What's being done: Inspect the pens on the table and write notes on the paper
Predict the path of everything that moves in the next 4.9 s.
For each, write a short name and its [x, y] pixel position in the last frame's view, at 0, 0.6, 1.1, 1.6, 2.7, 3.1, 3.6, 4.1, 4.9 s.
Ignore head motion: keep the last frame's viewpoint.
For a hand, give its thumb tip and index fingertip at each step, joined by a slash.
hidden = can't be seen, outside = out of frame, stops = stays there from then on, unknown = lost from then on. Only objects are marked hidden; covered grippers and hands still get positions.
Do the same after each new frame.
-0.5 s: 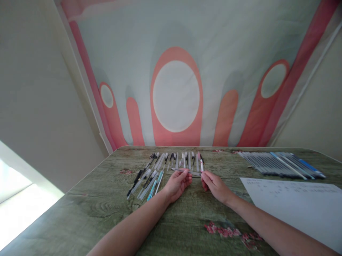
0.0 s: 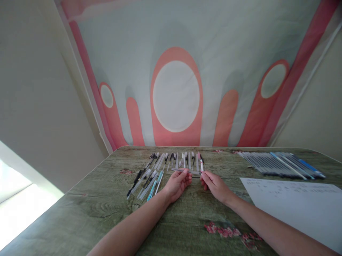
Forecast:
clear pen with dark tip: [191, 171] [191, 172] [191, 172] [191, 172] [191, 172] [192, 172] [193, 171] [214, 154] [289, 176]
left hand: [186, 171]/[188, 171] [186, 172]/[188, 171] [187, 172]/[188, 171] [187, 172]/[188, 171] [187, 173]/[188, 172] [188, 174]/[189, 171] [185, 170]/[189, 168] [190, 172]/[198, 177] [193, 174]/[200, 180]
right hand: [203, 176]/[202, 182] [204, 175]/[201, 179] [204, 174]/[202, 182] [204, 173]/[203, 182] [204, 175]/[205, 184] [205, 174]/[203, 181] [203, 176]/[200, 174] [220, 156]/[216, 154] [274, 171]/[269, 171]

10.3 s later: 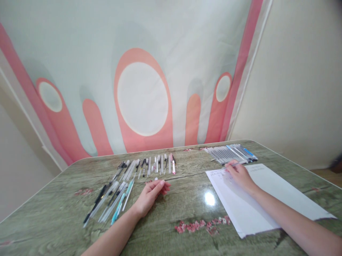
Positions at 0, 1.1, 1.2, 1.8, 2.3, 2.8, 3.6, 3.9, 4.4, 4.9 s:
clear pen with dark tip: [234, 165] [178, 177] [178, 178] [179, 179] [183, 174] [182, 171] [180, 173] stops
left hand: [163, 183]/[170, 187] [159, 196]/[158, 190] [159, 196]/[157, 190] [157, 190]/[156, 191] [164, 176]/[163, 177] stops
right hand: [227, 166]/[227, 168] [173, 173]/[172, 177] [173, 176]/[172, 179] [175, 176]/[174, 179] [177, 173]/[177, 172] [179, 170]/[176, 172] [178, 172]/[174, 174] stops

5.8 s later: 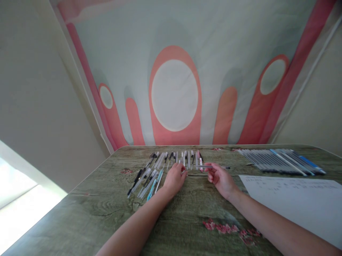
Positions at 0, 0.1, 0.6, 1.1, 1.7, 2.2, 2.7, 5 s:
clear pen with dark tip: [212, 166] [212, 166] [212, 166] [210, 167] [209, 168] [209, 168] [204, 171] [226, 148]
left hand: [186, 172]/[186, 171] [187, 174]/[187, 173] [189, 177]/[190, 173] [191, 170]/[190, 167] [189, 168]/[188, 166] [190, 168]/[189, 167] [195, 173]/[194, 170] [193, 173]/[190, 167]
right hand: [213, 165]/[207, 165] [213, 165]/[208, 165] [213, 165]/[209, 165] [214, 165]/[209, 165] [213, 166]/[208, 167] [213, 166]/[208, 166] [208, 169]/[203, 169] [235, 156]/[236, 156]

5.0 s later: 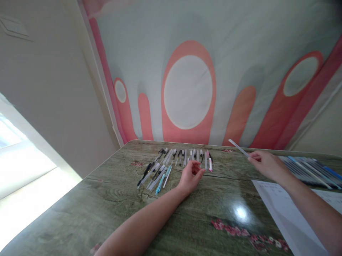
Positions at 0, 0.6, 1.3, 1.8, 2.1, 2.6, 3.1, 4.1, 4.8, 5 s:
clear pen with dark tip: [240, 149] [253, 162] [256, 160] [256, 159] [259, 165] stops
translucent pen barrel: hidden hidden hidden hidden hidden hidden hidden [153, 178] [186, 171] [195, 177]
left hand: [204, 170]/[200, 165] [208, 177]/[208, 178] [209, 179]/[209, 179] [209, 179]/[210, 180] [209, 181]/[209, 181] [209, 177]/[208, 177] [189, 169]/[187, 169] [159, 180]/[159, 177] [185, 165]/[185, 167] [196, 172]/[196, 172]
right hand: [249, 159]/[249, 158] [259, 168]/[262, 171] [265, 170]/[266, 172] [257, 162]/[262, 163] [207, 188]/[201, 184] [175, 226]/[164, 223] [195, 196]/[189, 196] [200, 192]/[194, 193] [198, 181]/[196, 180] [199, 179]/[197, 178]

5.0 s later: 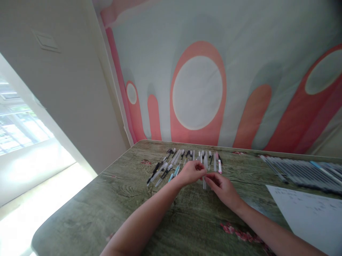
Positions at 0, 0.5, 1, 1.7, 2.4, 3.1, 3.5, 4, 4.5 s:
translucent pen barrel: [204, 178] [209, 177] [209, 174] [221, 163] [229, 164] [225, 165] [225, 167] stops
thin pen refill: hidden hidden hidden [173, 169] [204, 172] [208, 172] [213, 166] [224, 168] [223, 167]
left hand: [205, 173]/[205, 173] [201, 162]/[200, 161] [167, 173]/[166, 168] [175, 166]/[173, 166] [197, 176]/[200, 175] [203, 174]/[205, 175] [209, 161]/[210, 164] [204, 162]/[206, 165] [166, 164]/[165, 164]
right hand: [208, 180]/[206, 179] [209, 178]/[209, 180] [209, 178]/[208, 180] [215, 172]/[214, 169] [222, 166]/[220, 166] [219, 169]/[217, 168] [220, 169]/[219, 166] stops

